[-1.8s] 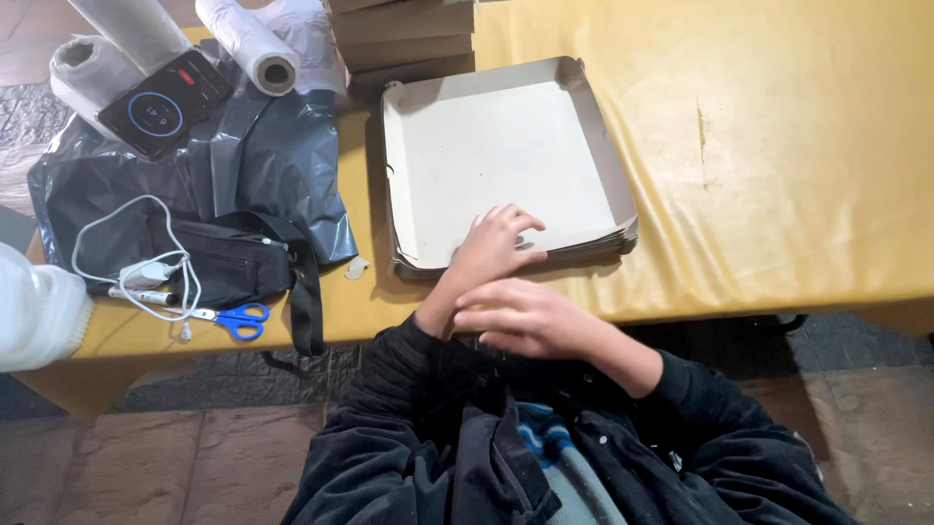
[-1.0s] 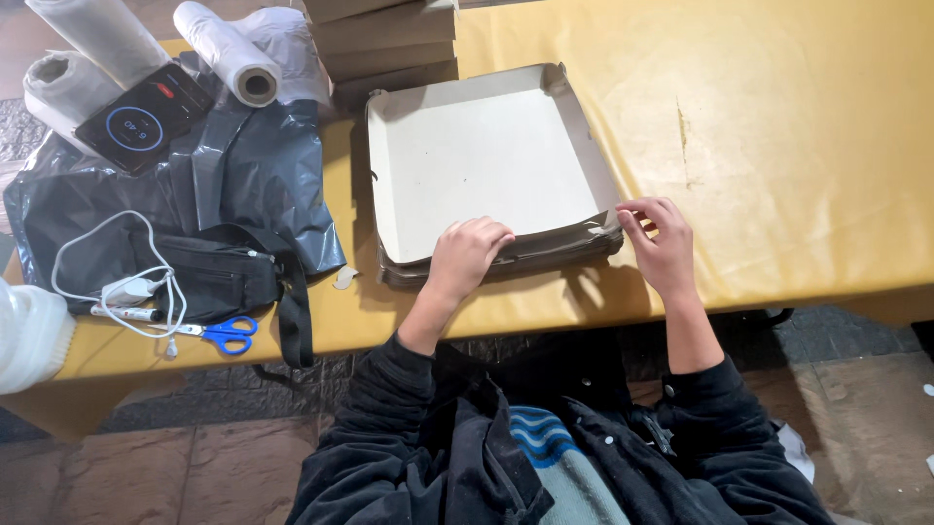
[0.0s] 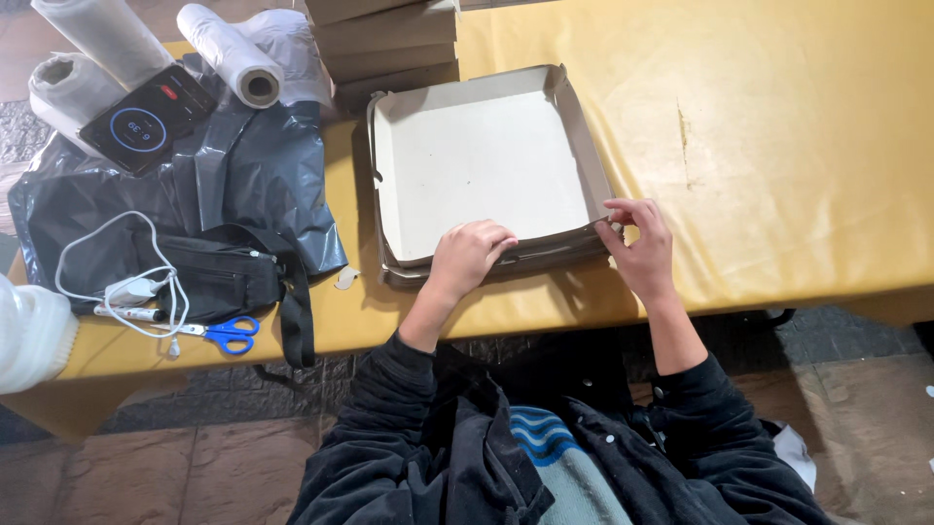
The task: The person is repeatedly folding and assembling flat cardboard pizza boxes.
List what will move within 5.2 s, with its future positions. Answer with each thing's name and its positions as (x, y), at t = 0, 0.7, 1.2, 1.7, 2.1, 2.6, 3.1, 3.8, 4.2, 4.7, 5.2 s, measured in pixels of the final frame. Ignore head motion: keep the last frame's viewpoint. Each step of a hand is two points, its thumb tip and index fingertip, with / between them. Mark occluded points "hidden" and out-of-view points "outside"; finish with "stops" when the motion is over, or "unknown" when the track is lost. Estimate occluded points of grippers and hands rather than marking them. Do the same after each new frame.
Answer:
cardboard pizza box tray: (487, 163) (486, 166) (492, 169) (492, 165) (501, 158) (502, 180) (482, 169) (484, 164) (483, 163) (484, 159) (502, 173)
left hand: (517, 240)/(513, 242) (436, 268)/(442, 259) (418, 273)/(426, 274) (422, 264)/(422, 261) (420, 237)/(433, 230) (482, 298)/(481, 295) (506, 293)/(509, 290) (509, 274)/(507, 258) (511, 277)/(508, 262) (503, 279)/(506, 257) (436, 253)/(437, 239)
right hand: (598, 223)/(608, 202) (614, 220)/(611, 211) (619, 212)/(617, 203) (611, 220)/(602, 209) (629, 207)/(623, 201) (651, 204)/(642, 186) (594, 208)/(602, 169) (517, 284)/(505, 274) (520, 294)/(513, 280) (506, 275)/(501, 260) (542, 285)/(546, 275)

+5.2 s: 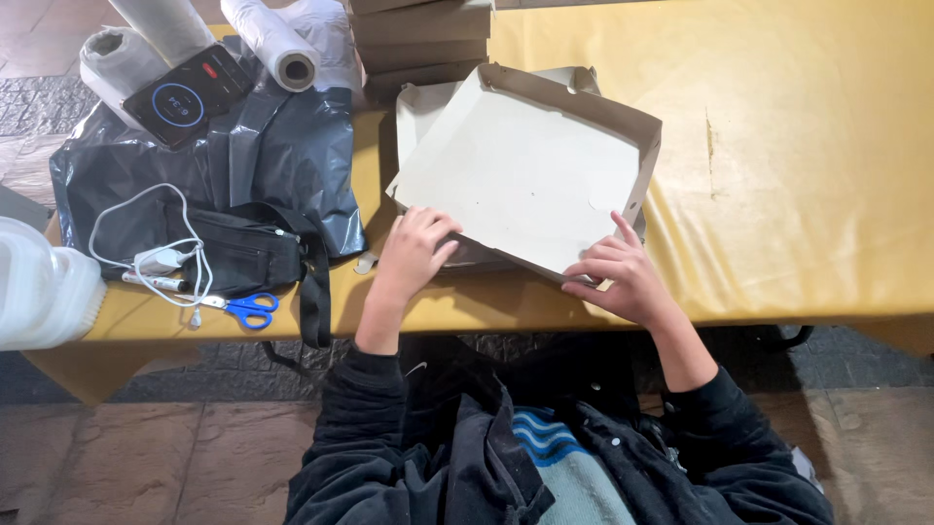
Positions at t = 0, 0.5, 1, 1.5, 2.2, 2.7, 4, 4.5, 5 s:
cardboard pizza box tray: (528, 171) (544, 173) (539, 169) (541, 167) (540, 166) (541, 166) (540, 181) (541, 180) (547, 176)
left hand: (456, 246)/(458, 233) (468, 265)/(468, 261) (517, 289)/(527, 287) (517, 287)/(521, 278) (517, 273)/(525, 273) (511, 264)/(532, 260) (455, 251)/(452, 243) (479, 278)/(476, 273) (510, 298)/(517, 297)
right hand: (560, 284)/(566, 275) (635, 253)/(628, 242) (616, 233)/(601, 198) (527, 288)/(529, 281) (532, 303)/(524, 304) (523, 287)/(524, 280) (585, 294)/(586, 289) (625, 264)/(613, 251) (581, 266)/(573, 252)

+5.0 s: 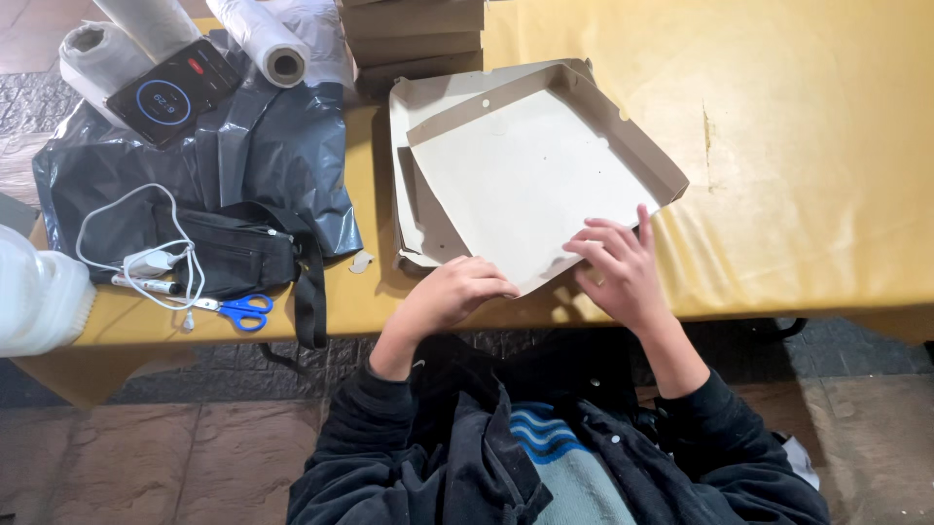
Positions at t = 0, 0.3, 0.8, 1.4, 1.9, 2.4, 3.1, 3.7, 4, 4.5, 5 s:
cardboard pizza box tray: (540, 172) (543, 167) (542, 168) (544, 169) (543, 168) (545, 164) (544, 164) (545, 162) (547, 159) (550, 155) (634, 142)
left hand: (505, 296)/(511, 295) (515, 293)/(518, 281) (509, 287)/(512, 279) (511, 282)/(521, 289) (511, 278)/(529, 275) (509, 270)/(537, 260) (521, 283)/(533, 251) (511, 285)/(538, 256) (517, 293)/(537, 257) (540, 285)/(539, 276) (592, 286)/(613, 254)
right hand: (576, 262)/(567, 249) (515, 297)/(518, 291) (521, 308)/(520, 307) (524, 317)/(529, 319) (520, 301)/(520, 299) (524, 284)/(514, 280) (534, 292)/(523, 291) (529, 282)/(520, 278) (529, 277)/(525, 273) (568, 262)/(564, 254) (642, 246)/(641, 249)

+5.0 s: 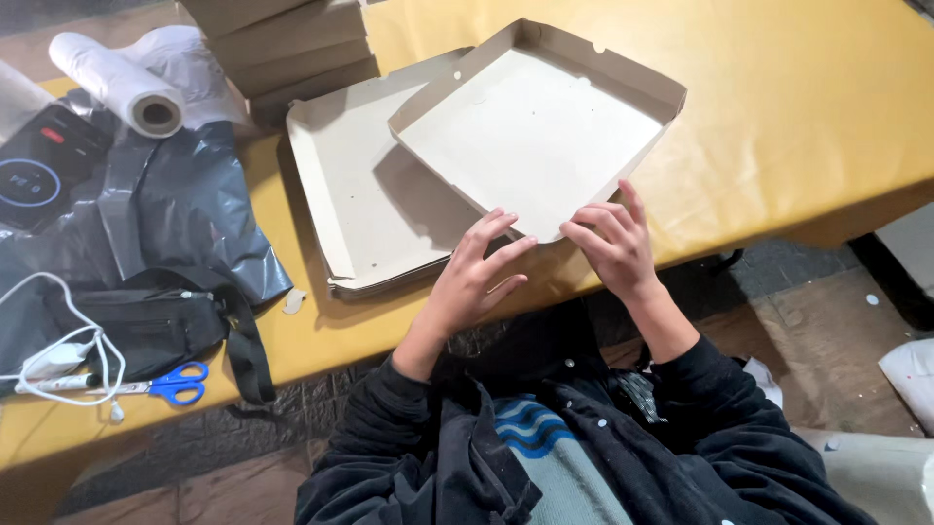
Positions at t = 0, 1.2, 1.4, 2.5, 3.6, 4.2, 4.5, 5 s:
cardboard pizza box tray: (534, 125) (709, 63) (708, 65) (683, 106) (639, 88) stops
left hand: (527, 275)/(537, 241) (515, 261)/(522, 255) (514, 260)/(520, 257) (493, 254)/(512, 238) (475, 231)/(482, 221) (463, 225)/(484, 204) (463, 227)/(484, 204) (471, 234)/(485, 212)
right hand: (567, 224)/(566, 227) (707, 141)/(702, 138) (703, 141)/(697, 138) (671, 203)/(667, 199) (596, 194)/(595, 179) (558, 177)/(550, 170) (558, 173)/(559, 170) (552, 182)/(554, 169)

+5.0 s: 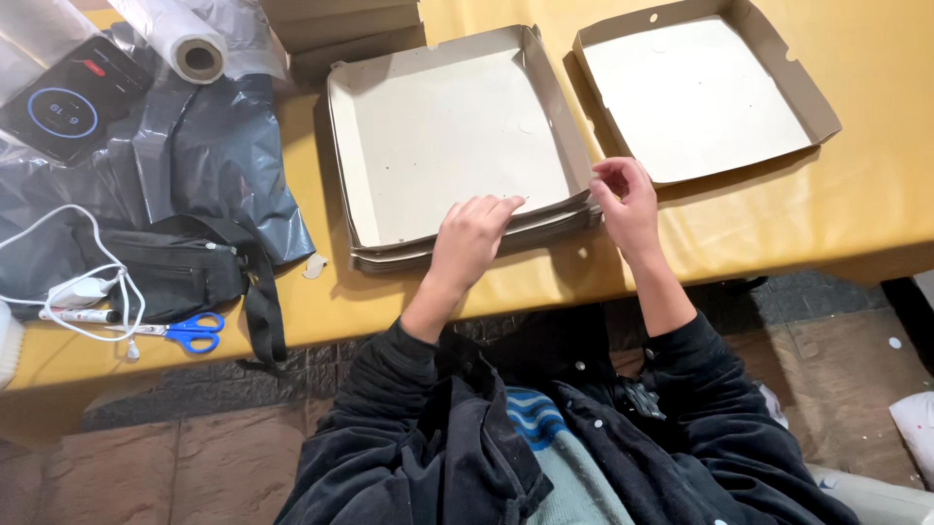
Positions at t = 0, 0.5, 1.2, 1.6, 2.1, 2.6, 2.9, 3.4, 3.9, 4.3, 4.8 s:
cardboard pizza box tray: (455, 140) (455, 141) (469, 161) (492, 153) (491, 151) (492, 149) (494, 145) (491, 156) (488, 167) (482, 155) (481, 161)
left hand: (502, 222)/(519, 202) (392, 251)/(385, 244) (428, 277)/(426, 276) (483, 294)/(484, 267) (486, 294)/(480, 267) (482, 294)/(481, 261) (478, 295)/(485, 244) (466, 275)/(475, 256) (399, 245)/(405, 241) (421, 260)/(415, 257) (490, 297)/(493, 278)
right hand: (594, 179)/(598, 167) (572, 192)/(576, 176) (566, 200)/(565, 191) (482, 288)/(471, 280) (479, 293)/(477, 285) (478, 281)/(477, 274) (475, 266)/(474, 257) (488, 294)/(495, 275) (544, 279)/(542, 276) (588, 233)/(582, 228) (593, 205)/(591, 183)

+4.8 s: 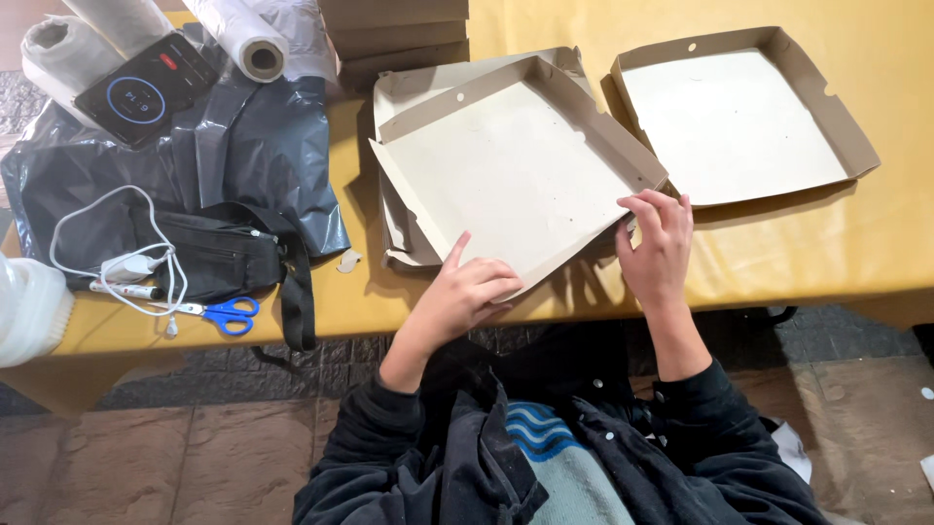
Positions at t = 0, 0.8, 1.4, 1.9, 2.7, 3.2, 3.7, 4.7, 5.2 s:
cardboard pizza box tray: (515, 172) (520, 160) (519, 160) (522, 158) (524, 156) (526, 156) (526, 156) (528, 173) (522, 166)
left hand: (514, 305)/(519, 287) (498, 285)/(499, 274) (500, 286)/(507, 277) (500, 277)/(500, 269) (501, 279)/(505, 256) (502, 275)/(509, 265) (497, 284)/(514, 247) (436, 258)/(438, 256) (487, 296)/(491, 283)
right hand: (622, 223)/(622, 201) (520, 292)/(506, 287) (509, 313)/(513, 311) (505, 290)/(506, 281) (500, 274)/(499, 267) (506, 286)/(505, 282) (511, 279)/(506, 275) (611, 269)/(610, 265) (599, 237)/(585, 223)

